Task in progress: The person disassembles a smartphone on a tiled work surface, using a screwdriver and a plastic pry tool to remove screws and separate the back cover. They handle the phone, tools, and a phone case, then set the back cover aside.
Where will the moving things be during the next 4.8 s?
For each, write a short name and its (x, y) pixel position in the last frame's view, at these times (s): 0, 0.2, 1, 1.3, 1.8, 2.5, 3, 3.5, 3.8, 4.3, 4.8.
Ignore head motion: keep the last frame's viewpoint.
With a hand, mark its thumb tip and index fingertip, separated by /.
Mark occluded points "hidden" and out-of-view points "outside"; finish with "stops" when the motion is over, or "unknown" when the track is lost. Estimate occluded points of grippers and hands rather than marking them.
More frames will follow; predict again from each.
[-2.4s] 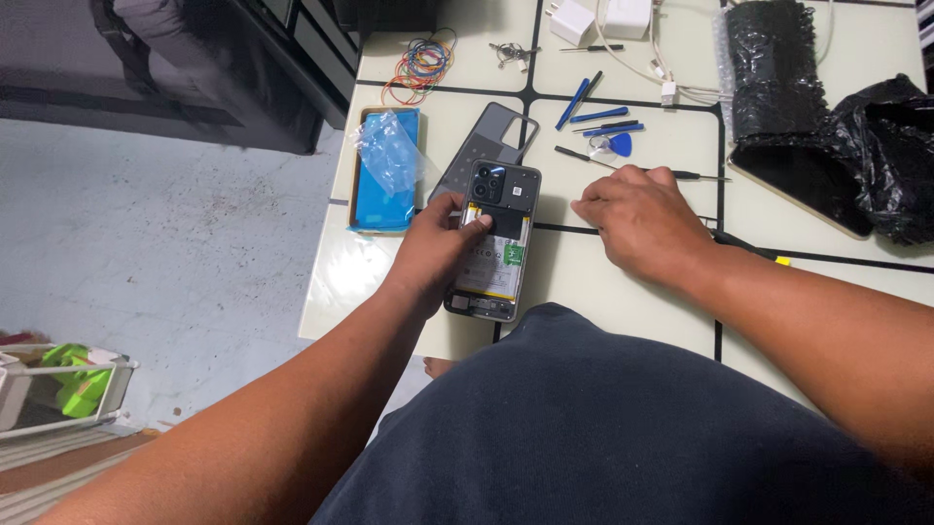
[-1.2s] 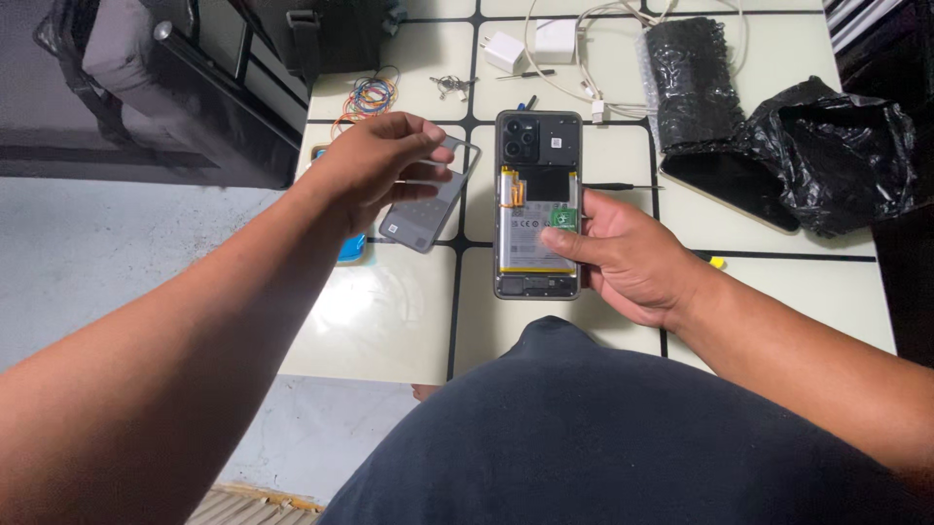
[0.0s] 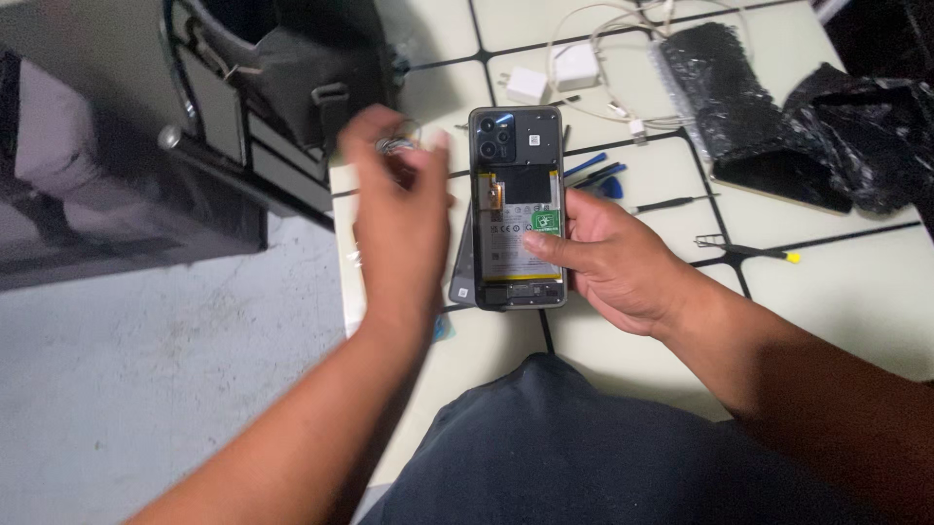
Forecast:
smartphone with exposed battery: (518, 207) (537, 228) (559, 242) (567, 254) (573, 254) (599, 256) (617, 284) (647, 260) (682, 224) (627, 237) (480, 265)
dark rectangular card with white end: hidden hidden hidden hidden hidden hidden (581, 325) (564, 348) (543, 335) (598, 353) (598, 353)
left hand: (441, 153)/(401, 130) (483, 202)/(471, 182) (495, 238)/(478, 246) (273, 100)/(272, 94) (223, 125)/(223, 126) (255, 172)/(256, 180) (465, 293)/(457, 296) (481, 326)/(489, 319) (475, 324)/(473, 308) (502, 290)/(467, 279) (461, 254)/(463, 246)
right hand: (531, 240)/(508, 212) (549, 256)/(519, 227) (565, 245)/(545, 226) (569, 259)/(549, 239) (579, 257)/(555, 241) (603, 257)/(578, 243) (617, 283)/(599, 266) (650, 260)/(637, 253) (686, 219)/(670, 209) (630, 236)/(615, 227) (611, 252)/(604, 242)

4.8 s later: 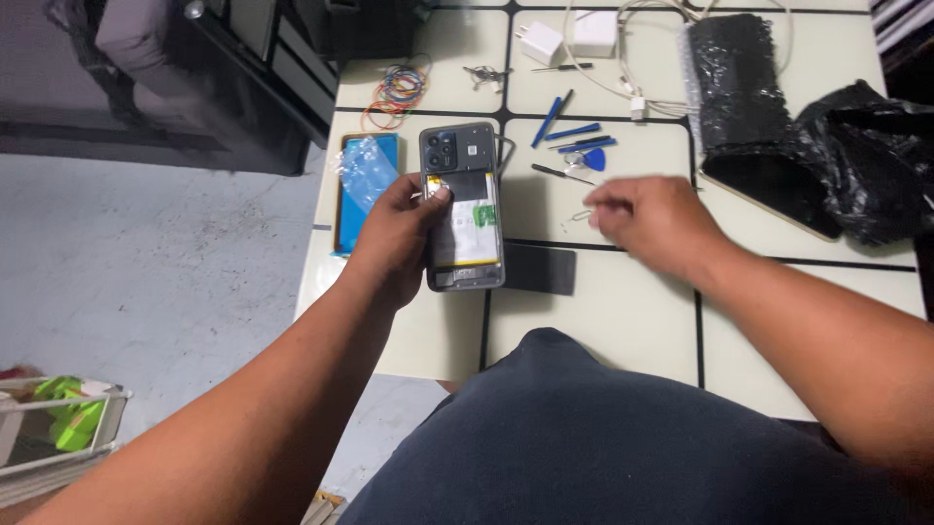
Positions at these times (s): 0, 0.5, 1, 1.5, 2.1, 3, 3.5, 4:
smartphone with exposed battery: (463, 206) (481, 231) (461, 240) (458, 240) (491, 235) (468, 232) (490, 234) (516, 215)
dark rectangular card with white end: (531, 270) (531, 270) (531, 270) (532, 271) (565, 226) (591, 222) (620, 232) (620, 232)
black screwdriver with yellow cap: (732, 259) (732, 259) (732, 259) (732, 259) (732, 259) (732, 259) (732, 259) (734, 216)
left hand: (445, 190)/(450, 184) (466, 212)/(468, 210) (445, 222)/(447, 219) (446, 222)/(445, 222) (477, 216)/(478, 216) (454, 213)/(455, 209) (476, 216)/(475, 211) (518, 200)/(504, 191)
right hand: (594, 217)/(592, 207) (567, 229)/(570, 228) (573, 238)/(576, 242) (577, 293)/(575, 274) (609, 249)/(607, 228) (621, 255)/(623, 231) (677, 248)/(692, 206) (703, 230)/(709, 226)

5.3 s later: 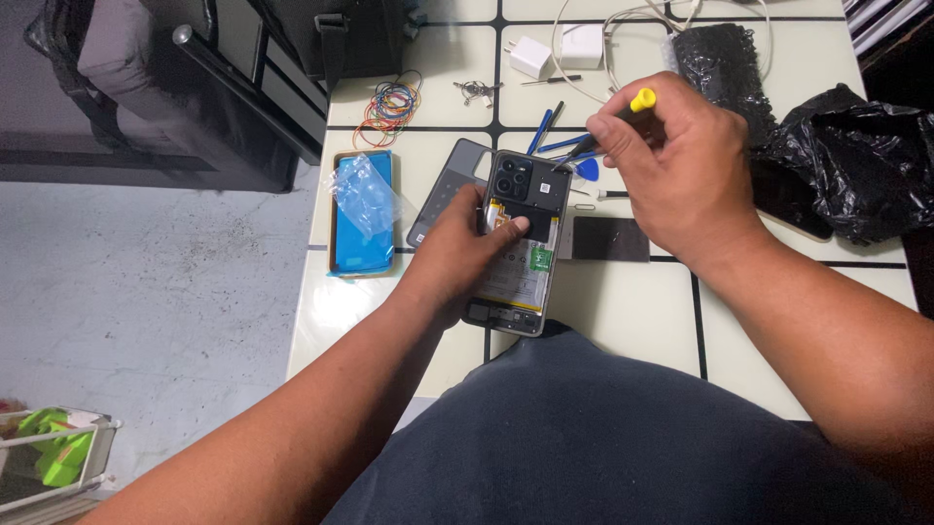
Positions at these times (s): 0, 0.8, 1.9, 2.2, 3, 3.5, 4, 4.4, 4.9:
black screwdriver with yellow cap: (604, 131) (615, 126) (600, 131) (585, 142) (605, 139) (627, 114) (601, 127) (624, 113) (620, 106)
left hand: (524, 222)/(497, 203) (518, 221)/(497, 204) (521, 224)/(496, 206) (517, 224)/(494, 209) (521, 226)/(495, 209) (528, 221)/(507, 207) (527, 228)/(510, 212) (530, 227)/(514, 213) (532, 220)/(516, 202)
right hand: (591, 122)/(605, 119) (616, 122)/(630, 48) (589, 135)/(600, 67) (589, 141)/(576, 79) (596, 112)/(594, 54) (597, 90)/(641, 56) (595, 133)/(597, 52) (612, 105)/(633, 26) (622, 101)/(647, 15)

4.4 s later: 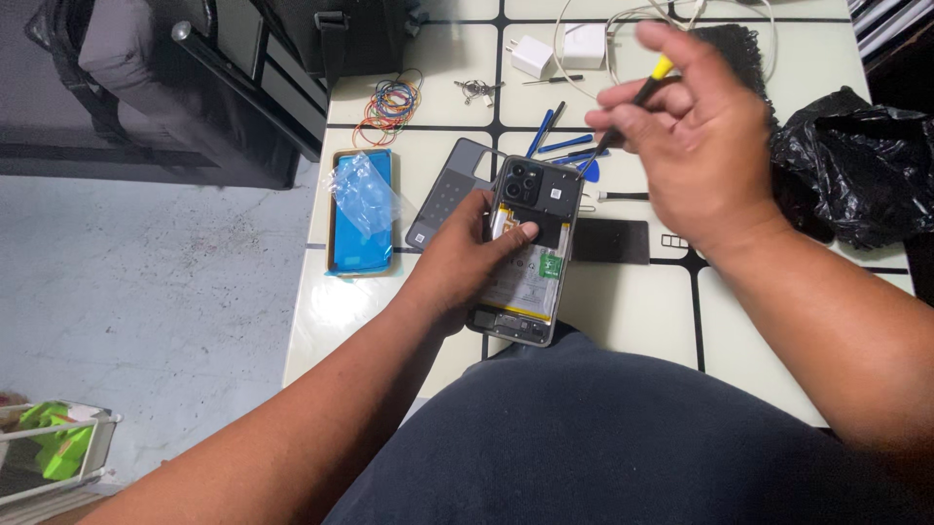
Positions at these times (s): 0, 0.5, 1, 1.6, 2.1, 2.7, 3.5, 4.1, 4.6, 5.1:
smartphone with exposed battery: (525, 251) (529, 244) (529, 243) (567, 211) (588, 179) (604, 177) (692, 236) (687, 244) stops
black screwdriver with yellow cap: (628, 114) (626, 106) (622, 109) (636, 155) (646, 189) (661, 177) (635, 166) (615, 158) (720, 174) (765, 205)
left hand: (531, 228)/(515, 214) (533, 221)/(517, 204) (535, 221)/(517, 205) (537, 188)/(545, 189) (498, 115)/(571, 101) (501, 129)/(575, 121) (490, 159)/(556, 159) (519, 147)/(589, 152) (543, 153)/(602, 159) (565, 153)/(621, 169)
right hand: (614, 107)/(635, 29) (624, 103)/(649, 19) (620, 103)/(640, 33) (572, 238)/(559, 213) (625, 242)/(595, 173) (630, 234)/(608, 162) (699, 251)/(716, 265) (573, 213)/(560, 191) (645, 187)/(645, 190) (690, 221)/(689, 223)

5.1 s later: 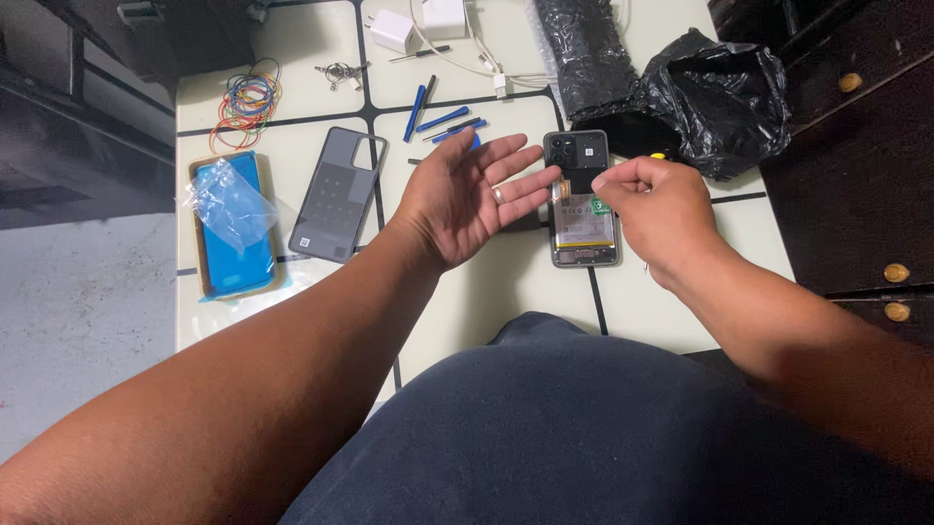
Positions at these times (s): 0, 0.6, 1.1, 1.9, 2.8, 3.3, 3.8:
smartphone with exposed battery: (581, 198) (581, 198) (592, 207) (542, 183) (466, 195) (476, 196) (478, 196)
black screwdriver with yellow cap: (658, 159) (645, 162) (670, 188) (613, 183) (578, 154) (509, 174) (493, 190)
left hand: (466, 132)/(525, 142) (477, 98)/(527, 111) (397, 93)/(441, 94) (487, 179)/(492, 175) (470, 157)/(473, 157) (460, 163)/(470, 163) (454, 165)/(471, 151)
right hand: (596, 184)/(596, 186) (585, 191)/(583, 193) (579, 223)/(632, 188) (526, 250)/(589, 176) (545, 156)/(551, 162) (514, 198)/(495, 141) (501, 213)/(477, 159)

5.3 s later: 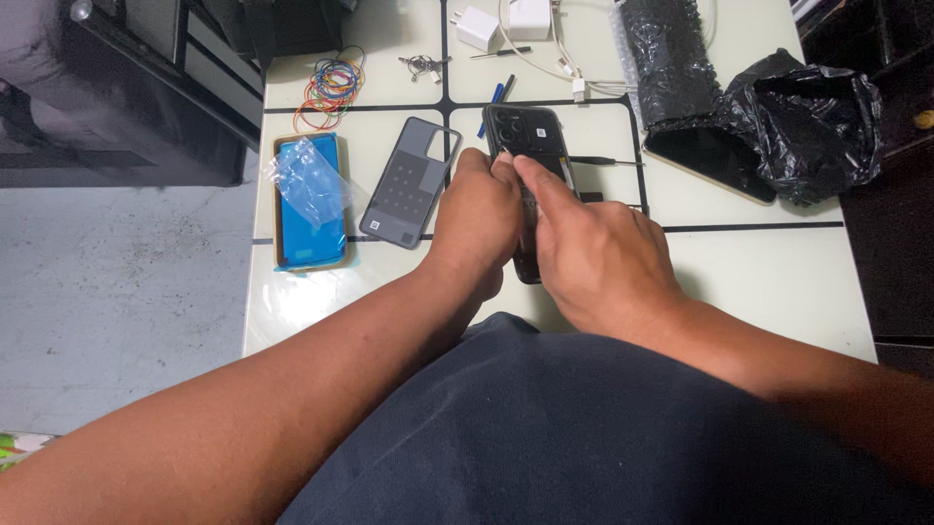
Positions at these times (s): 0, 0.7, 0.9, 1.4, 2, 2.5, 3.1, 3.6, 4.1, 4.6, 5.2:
smartphone with exposed battery: (531, 190) (528, 199) (534, 207) (534, 204) (539, 193) (539, 195) (543, 193) (545, 181) (546, 194) (544, 197) (525, 216)
black screwdriver with yellow cap: (527, 193) (527, 191) (537, 199) (540, 195) (536, 186) (538, 184) (543, 185) (548, 173) (649, 159) stops
left hand: (503, 151)/(502, 183) (503, 162)/(502, 187) (510, 168)/(500, 177) (512, 169)/(501, 161) (516, 152)/(506, 170) (516, 158)/(510, 178) (517, 157)/(511, 163) (509, 150)/(511, 151) (532, 141)/(529, 160) (537, 147)/(522, 163) (553, 196)/(506, 171)
right hand: (541, 213)/(523, 153) (539, 216)/(528, 164) (550, 222)/(537, 175) (550, 210)/(537, 171) (540, 200)/(529, 145) (544, 202)/(536, 154) (548, 208)/(544, 161) (549, 201)/(533, 161) (632, 166)/(625, 118) (634, 166)/(628, 117) (645, 169)/(636, 140)

